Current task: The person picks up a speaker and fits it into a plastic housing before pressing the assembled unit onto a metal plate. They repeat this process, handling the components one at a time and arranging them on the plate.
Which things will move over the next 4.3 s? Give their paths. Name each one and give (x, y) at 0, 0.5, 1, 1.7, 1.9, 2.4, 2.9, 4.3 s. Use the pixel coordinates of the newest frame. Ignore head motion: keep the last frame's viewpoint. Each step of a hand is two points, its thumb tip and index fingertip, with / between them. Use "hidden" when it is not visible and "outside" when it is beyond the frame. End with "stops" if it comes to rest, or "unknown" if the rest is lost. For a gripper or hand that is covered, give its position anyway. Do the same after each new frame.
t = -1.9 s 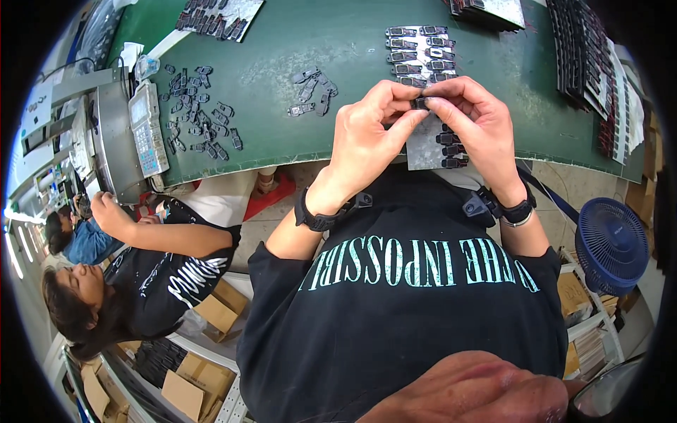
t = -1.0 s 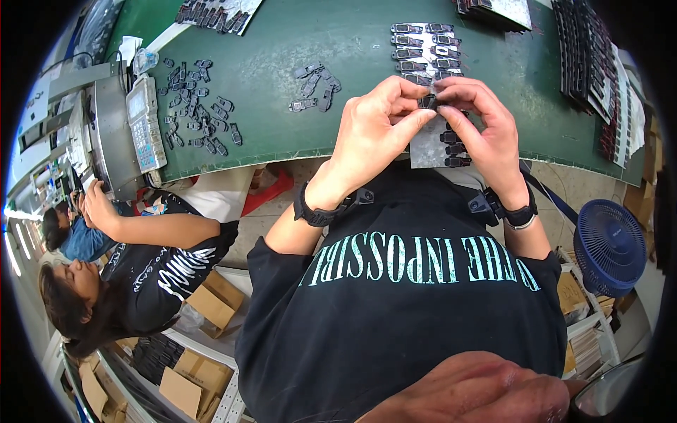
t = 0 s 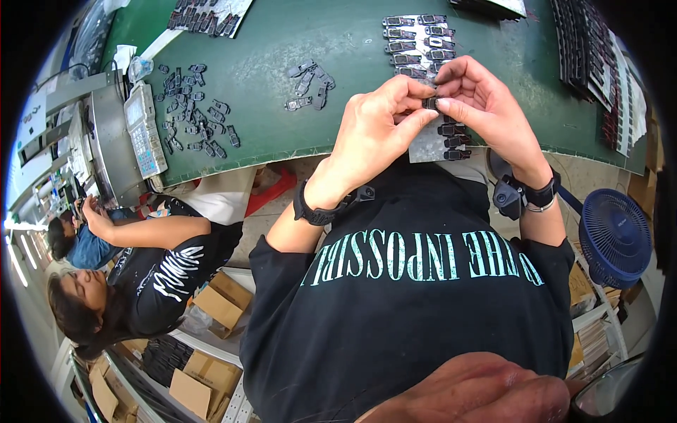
black plastic housing: (428, 104) (420, 119) (420, 124) (415, 103) (410, 96) stops
left hand: (429, 114)/(426, 93) (414, 115)/(413, 109) (409, 120)/(406, 109) (411, 114)/(403, 104) (410, 110)/(401, 99) (367, 107)/(330, 57) (357, 103)/(333, 58) (321, 84)/(308, 70)
right hand: (441, 102)/(434, 79) (430, 120)/(427, 105) (438, 120)/(430, 99) (488, 92)/(481, 78) (484, 91)/(477, 78) (557, 66)/(549, 50) unknown

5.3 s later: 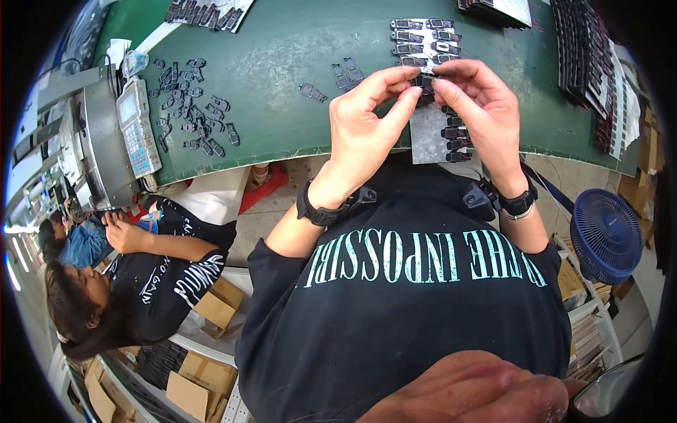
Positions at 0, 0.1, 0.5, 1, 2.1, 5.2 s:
black plastic housing: (420, 82) (419, 83) (421, 89) (423, 97) (421, 118) hidden
black plastic housing: (359, 96) (359, 96) (359, 96) (359, 96) (359, 96) (414, 96)
small black speaker: (432, 76) (429, 78) (426, 88) (426, 97) (418, 117) hidden
left hand: (415, 96)/(410, 72) (415, 97)/(410, 74) (415, 100)/(413, 79) (420, 107)/(416, 86) (412, 126)/(407, 112) (404, 93)/(410, 88)
right hand: (440, 86)/(434, 71) (438, 86)/(434, 72) (438, 84)/(434, 72) (435, 95)/(426, 76) (497, 86)/(490, 68) (433, 98)/(426, 87)

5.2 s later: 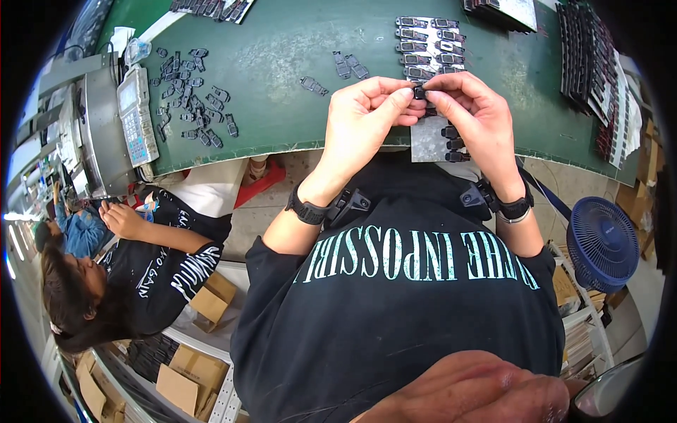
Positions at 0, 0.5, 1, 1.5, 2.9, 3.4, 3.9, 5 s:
black plastic housing: (417, 93) (424, 102) (421, 105) (420, 126) stops
black plastic housing: (358, 68) (358, 68) (358, 68) (358, 68) (359, 80) (353, 83) (358, 85) (405, 84)
small black speaker: (421, 92) (425, 102) (422, 106) (417, 127) stops
left hand: (406, 90)/(412, 85) (412, 96)/(418, 92) (416, 105)/(416, 100) (410, 132)/(401, 131) (354, 104)/(351, 91) (352, 100)/(338, 86) (350, 98)/(341, 86) (393, 89)/(390, 82)
right hand: (435, 96)/(429, 85) (436, 103)/(429, 89) (429, 106)/(424, 93) (457, 125)/(450, 100) unknown

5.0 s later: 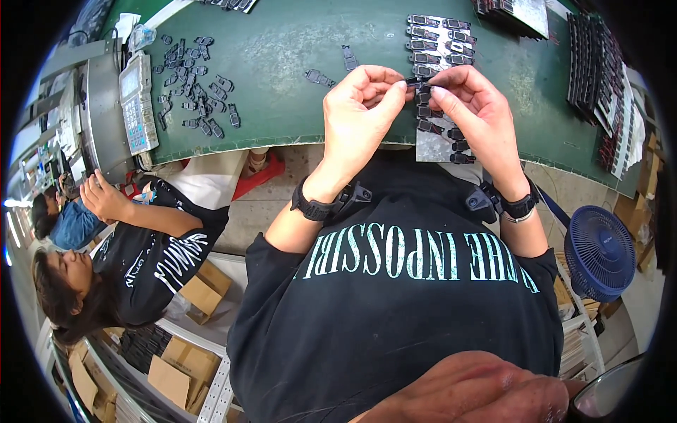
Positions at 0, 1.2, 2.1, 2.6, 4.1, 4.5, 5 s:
black plastic housing: (414, 82) (420, 95) (417, 96) (420, 96) (429, 144) (430, 139) hidden
small black speaker: (425, 86) (424, 95) (419, 96) (422, 96) (425, 145) (428, 139) hidden
left hand: (401, 87)/(398, 80) (413, 95)/(409, 91) (410, 93)/(406, 92) (410, 93)/(407, 93) (415, 148)/(408, 149) (420, 147)/(413, 142) (417, 146)/(413, 144)
right hand: (437, 94)/(432, 82) (434, 97)/(433, 90) (430, 102)/(429, 91) (434, 106)/(432, 91) (484, 125)/(479, 99) (491, 121)/(483, 104) outside

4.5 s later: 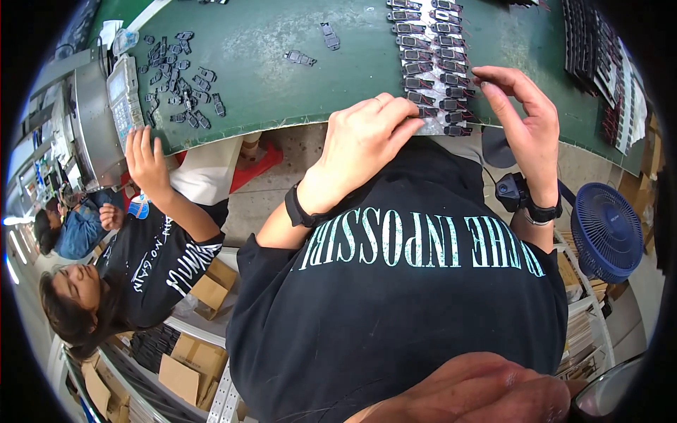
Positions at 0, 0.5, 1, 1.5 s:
left hand: (416, 121)/(407, 115) (413, 119)/(407, 117) (342, 90)/(332, 92) (343, 47)/(325, 46)

